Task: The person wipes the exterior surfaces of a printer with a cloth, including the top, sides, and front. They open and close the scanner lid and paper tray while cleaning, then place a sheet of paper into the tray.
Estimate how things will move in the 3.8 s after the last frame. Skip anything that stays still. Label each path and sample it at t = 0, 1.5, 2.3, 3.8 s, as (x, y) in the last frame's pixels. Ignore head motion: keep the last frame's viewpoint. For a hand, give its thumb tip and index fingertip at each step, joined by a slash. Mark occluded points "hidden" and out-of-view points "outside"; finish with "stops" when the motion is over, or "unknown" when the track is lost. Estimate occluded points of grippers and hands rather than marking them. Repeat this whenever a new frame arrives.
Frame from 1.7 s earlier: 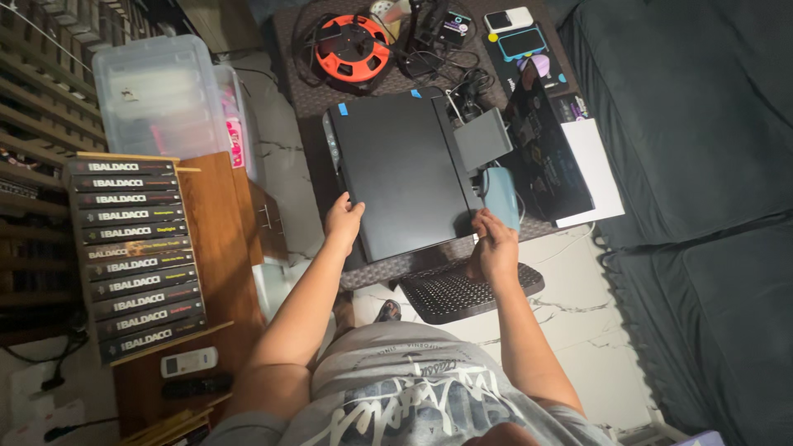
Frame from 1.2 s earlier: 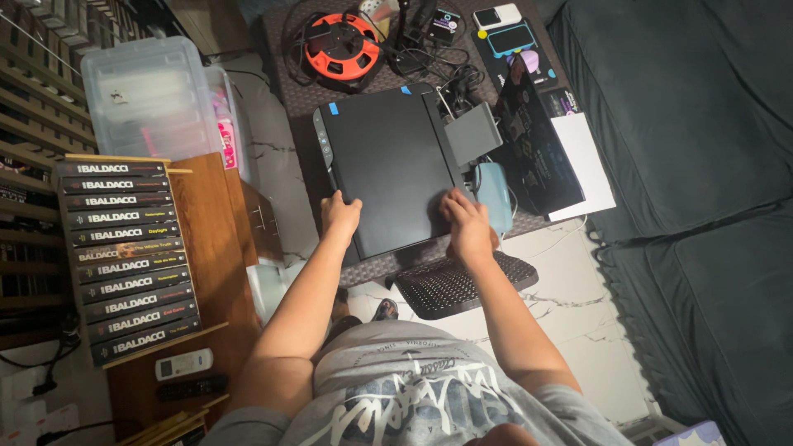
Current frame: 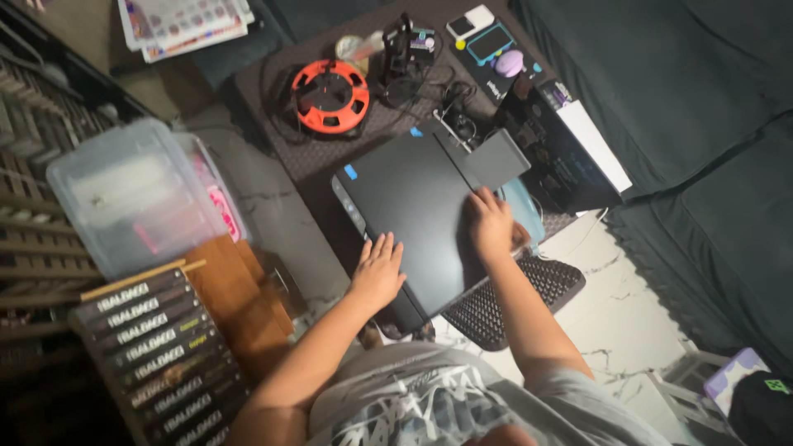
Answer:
brown cleaning cloth: (506, 230) (479, 194) (481, 297) (463, 226)
left hand: (403, 276)/(399, 242) (411, 262)/(404, 235) (411, 234)/(399, 202) (464, 214)/(433, 188)
right hand: (478, 213)/(473, 196) (455, 184)/(446, 173) (457, 305)/(438, 290) (456, 217)/(447, 210)

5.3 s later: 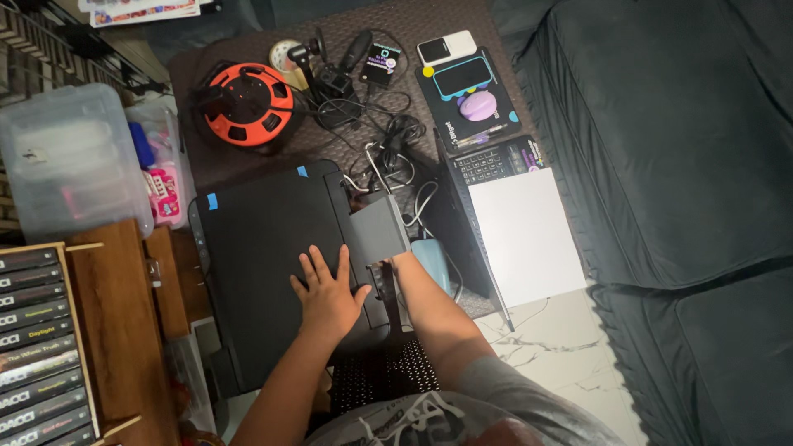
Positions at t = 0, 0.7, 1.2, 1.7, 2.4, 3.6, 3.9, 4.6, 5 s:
brown cleaning cloth: (358, 202) (355, 203) (355, 194) (362, 210) (399, 302) (373, 331) (384, 329) (394, 357) (399, 360)
left hand: (369, 289)/(343, 249) (369, 289)/(343, 249) (371, 290)/(345, 252) (371, 292)/(345, 253) (369, 287)/(343, 248) (364, 288)/(344, 251) (356, 287)/(347, 251) (353, 291)/(355, 254) (357, 297)/(354, 257)
right hand: (365, 215)/(354, 210) (349, 203)/(344, 197) (351, 186)/(348, 177) (361, 214)/(358, 205) (382, 282)/(379, 284) (376, 342)/(370, 328) (365, 311)/(357, 296) (389, 325)/(382, 316) (395, 317)/(389, 311)

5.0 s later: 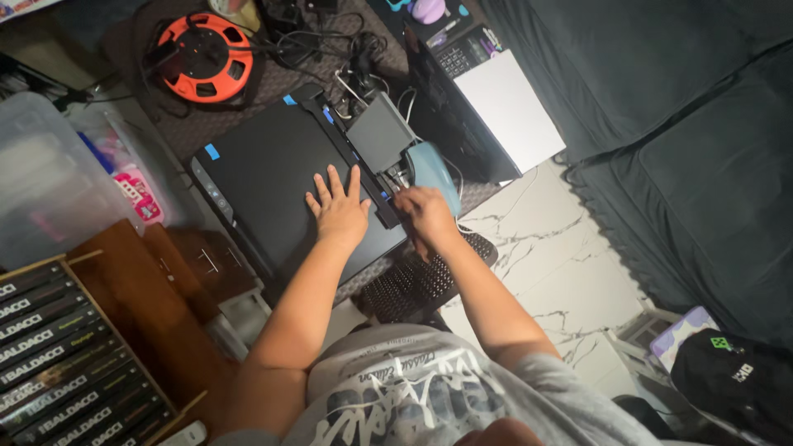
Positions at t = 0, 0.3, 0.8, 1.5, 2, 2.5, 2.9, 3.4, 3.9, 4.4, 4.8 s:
brown cleaning cloth: (421, 243) (430, 249) (437, 215) (425, 208) (360, 171) (385, 149) (398, 162) (431, 221) (431, 261) (421, 245) (444, 252)
left hand: (367, 204)/(354, 169) (374, 200)/(355, 168) (376, 199)/(356, 170) (380, 197)/(347, 170) (386, 195)/(356, 171) (391, 192)/(357, 168) (392, 195)/(362, 167) (404, 213)/(393, 176) (398, 215)/(401, 182) (398, 216)/(399, 184) (408, 223)/(403, 183)
right hand: (407, 208)/(399, 204) (418, 221)/(409, 212) (408, 198)/(395, 195) (397, 186)/(388, 178) (342, 142)/(337, 137) (339, 143)/(338, 138) (350, 146)/(345, 142) (428, 234)/(421, 225) (408, 272)/(399, 262) (427, 254)/(418, 246) (446, 212)/(441, 203)

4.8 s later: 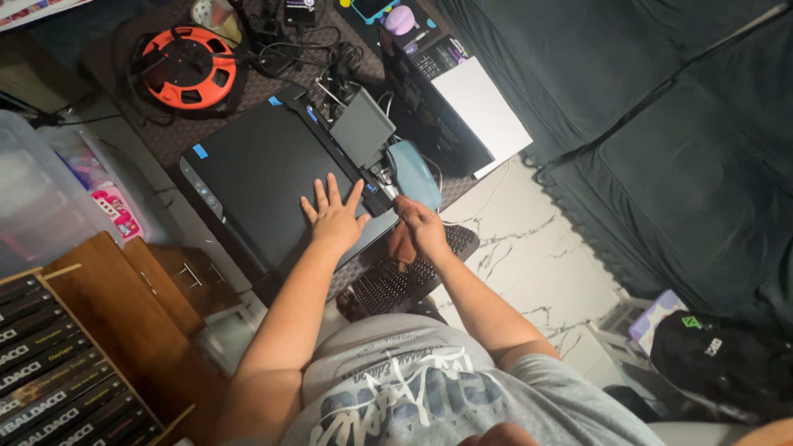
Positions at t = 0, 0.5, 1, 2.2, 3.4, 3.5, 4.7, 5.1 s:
brown cleaning cloth: (401, 243) (405, 234) (403, 201) (345, 202) stops
stack of white paper: (482, 113) (482, 113) (482, 113) (482, 114) (473, 127) (471, 125) (540, 23) (359, 100)
left hand: (367, 218)/(360, 181) (368, 217)/(349, 174) (377, 215)/(358, 171) (402, 164)/(367, 137) (474, 117)/(456, 89) (473, 116)/(455, 89) (480, 89)/(444, 51) (306, 145)/(304, 132)
right hand: (405, 207)/(399, 199) (402, 205)/(394, 199) (380, 181)/(371, 178) (517, 104)/(522, 92) (510, 119)/(518, 103) (511, 116)/(519, 103) (609, 34)/(600, 17) (398, 142)/(386, 119)

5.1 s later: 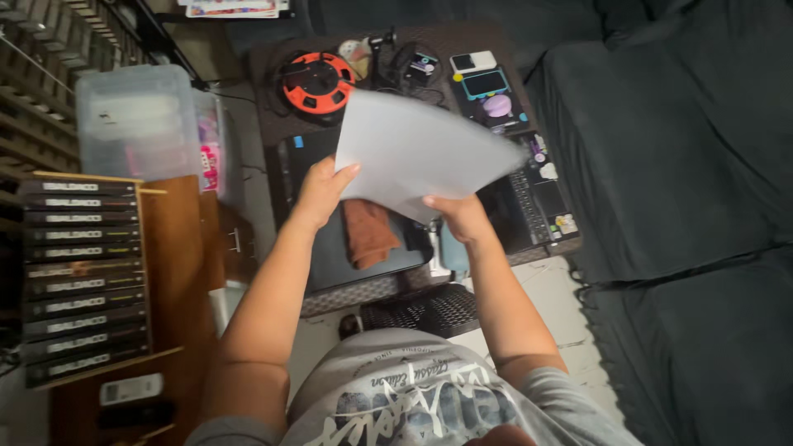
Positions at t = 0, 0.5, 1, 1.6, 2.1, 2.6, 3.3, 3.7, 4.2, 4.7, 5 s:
stack of white paper: (415, 155) (348, 199) (462, 148) (502, 175) (498, 182) (490, 185) (497, 185) (484, 185) (478, 190) stops
left hand: (354, 169)/(359, 159) (322, 200)/(325, 191) (408, 151)/(408, 149) (463, 153)/(463, 136) (461, 157)/(466, 148) (453, 155)/(462, 152) (452, 156)/(460, 155) (446, 162)/(451, 157) (444, 158)/(447, 154) stops
right hand: (429, 200)/(429, 178) (385, 214)/(385, 201) (461, 199)/(467, 190) (481, 216)/(479, 213) (478, 224)/(477, 221) (470, 225)/(469, 221) (476, 225)/(477, 222) (458, 228)/(456, 225) (481, 231)/(480, 226) (489, 229)/(483, 224) (489, 227)/(483, 223)

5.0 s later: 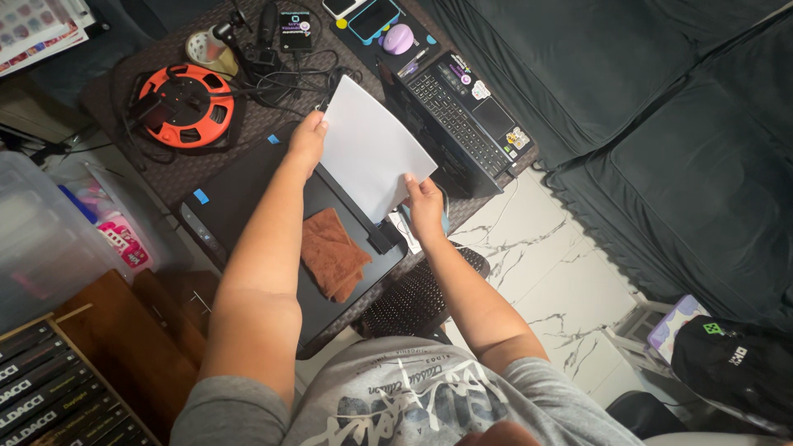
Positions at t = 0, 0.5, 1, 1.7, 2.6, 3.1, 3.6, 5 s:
brown cleaning cloth: (333, 254) (333, 254) (315, 251) (314, 202) (313, 167) (320, 179) (329, 264) (311, 226)
stack of white paper: (374, 149) (373, 145) (338, 151) stops
left hand: (326, 123)/(326, 116) (322, 122)/(326, 111) (229, 257)/(207, 241) (244, 264)/(207, 253) (241, 263)/(206, 254) (240, 266)/(203, 259) (230, 268)/(194, 261) (251, 299)/(221, 302)
right hand: (409, 178)/(402, 176) (405, 184)/(406, 175) (309, 278)/(301, 245) (301, 215)/(285, 188) (279, 167)/(278, 141) (292, 182)/(285, 157) (318, 290)/(288, 278) (286, 253)/(269, 239)

